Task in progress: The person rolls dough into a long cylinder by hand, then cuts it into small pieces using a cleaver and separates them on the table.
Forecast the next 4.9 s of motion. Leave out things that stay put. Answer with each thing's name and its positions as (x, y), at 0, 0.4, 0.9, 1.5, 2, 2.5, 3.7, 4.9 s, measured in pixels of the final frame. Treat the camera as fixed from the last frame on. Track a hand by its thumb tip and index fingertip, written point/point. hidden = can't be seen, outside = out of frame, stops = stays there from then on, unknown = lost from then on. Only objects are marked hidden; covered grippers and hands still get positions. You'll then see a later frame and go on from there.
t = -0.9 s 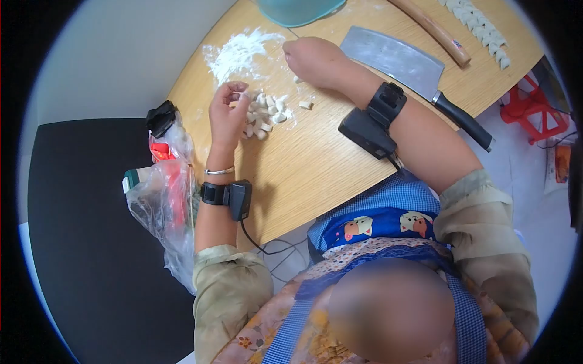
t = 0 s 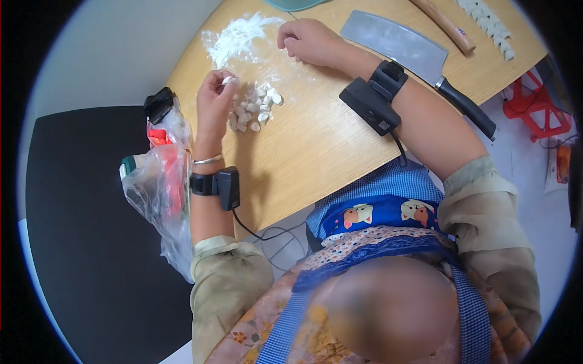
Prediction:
pile of small dough pieces: (252, 106) (264, 100) (257, 98) (260, 80) (260, 90) (257, 91) (263, 92) (261, 93)
left hand: (236, 80)/(235, 77) (273, 107)/(263, 85) (234, 92)/(235, 82) (255, 76)/(251, 69) (268, 111)/(251, 84) (220, 85)/(232, 79) (228, 95)/(215, 90) (239, 82)/(240, 83)
right hand: (284, 43)/(281, 46) (283, 49)/(282, 51) (282, 47)/(280, 49) (283, 46)/(282, 48) (278, 67)/(271, 53) (271, 66)/(272, 58) (281, 72)/(278, 60) (265, 77)/(256, 69)

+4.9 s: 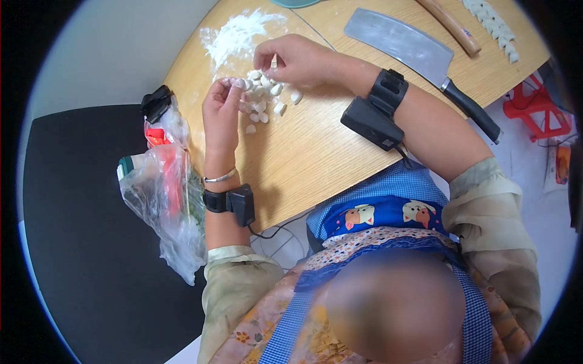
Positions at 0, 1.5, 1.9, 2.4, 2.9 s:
pile of small dough pieces: (262, 92) (267, 86) (255, 71) stops
small white dough piece: hidden hidden hidden (244, 104) (247, 117)
left hand: (239, 81)/(240, 82) (236, 137)/(227, 122) (246, 80)/(238, 72) (245, 109)/(241, 103) (247, 119)/(242, 112)
right hand: (266, 76)/(257, 67) (303, 73)/(289, 57) (271, 72)/(260, 56) (273, 64)/(269, 60) (271, 66)/(269, 63)

